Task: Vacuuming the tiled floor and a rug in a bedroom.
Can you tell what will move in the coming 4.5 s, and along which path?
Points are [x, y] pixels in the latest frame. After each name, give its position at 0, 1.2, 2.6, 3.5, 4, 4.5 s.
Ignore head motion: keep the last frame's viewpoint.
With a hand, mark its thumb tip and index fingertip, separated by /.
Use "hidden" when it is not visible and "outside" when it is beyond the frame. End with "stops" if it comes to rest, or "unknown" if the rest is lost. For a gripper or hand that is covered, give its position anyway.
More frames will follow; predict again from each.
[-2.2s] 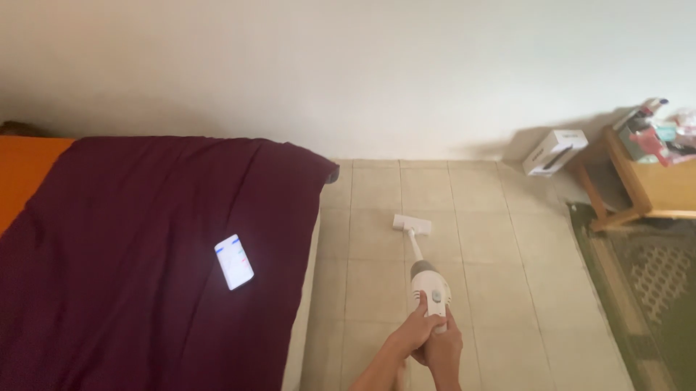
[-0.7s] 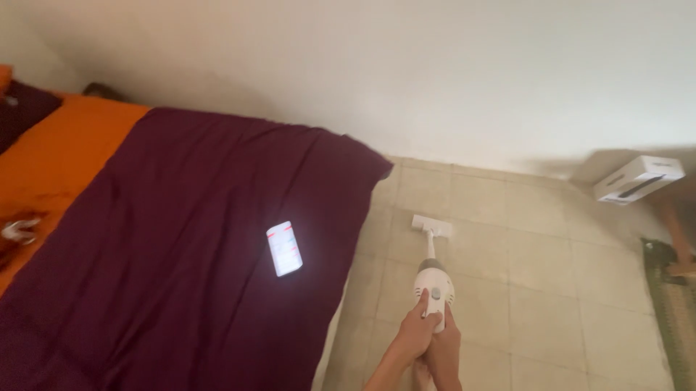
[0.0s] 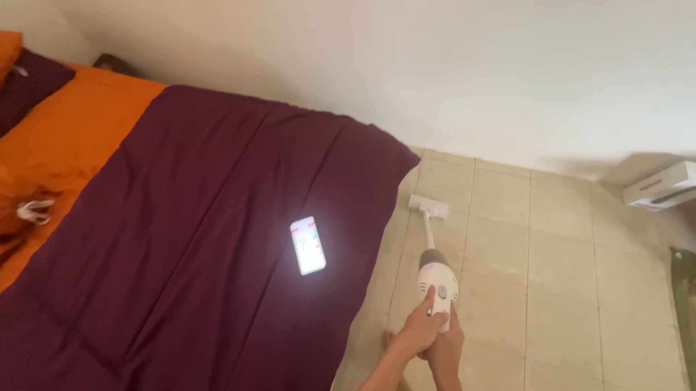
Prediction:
white stick vacuum cleaner: [435, 266] [446, 209] outside [551, 290] [571, 195] [510, 267]
left hand: [443, 315]/[429, 285] [457, 243]/[443, 223] outside [519, 334]/[504, 313] [534, 261]/[516, 250] [485, 316]/[470, 299]
right hand: [429, 314]/[445, 297] [446, 241]/[462, 231] outside [547, 335]/[559, 312] [563, 234]/[571, 218] [511, 316]/[514, 299]

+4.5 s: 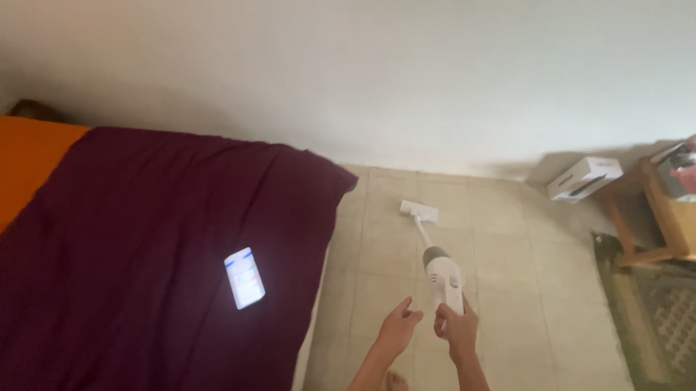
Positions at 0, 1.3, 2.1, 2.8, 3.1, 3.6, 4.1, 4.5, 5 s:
white stick vacuum cleaner: [437, 262] [416, 182] [346, 277] [343, 215] [345, 187] [342, 248] outside outside outside
left hand: [420, 312]/[408, 298] [387, 242]/[378, 235] [337, 316]/[334, 298] [336, 275]/[330, 264] [340, 255]/[332, 246] [340, 306]/[332, 289] outside outside outside
right hand: [442, 309]/[444, 292] [417, 217]/[427, 198] [333, 338]/[354, 303] [345, 261]/[357, 235] [349, 224]/[357, 202] [349, 285]/[354, 267] outside outside outside

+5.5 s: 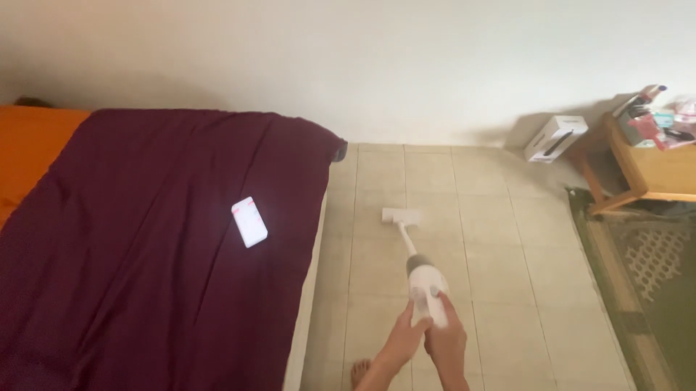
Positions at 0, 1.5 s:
white stick vacuum cleaner: [421, 269] [431, 299]
left hand: [429, 327]/[414, 306] [439, 326]/[430, 315]
right hand: [430, 319]/[439, 298] [440, 332]/[448, 309]

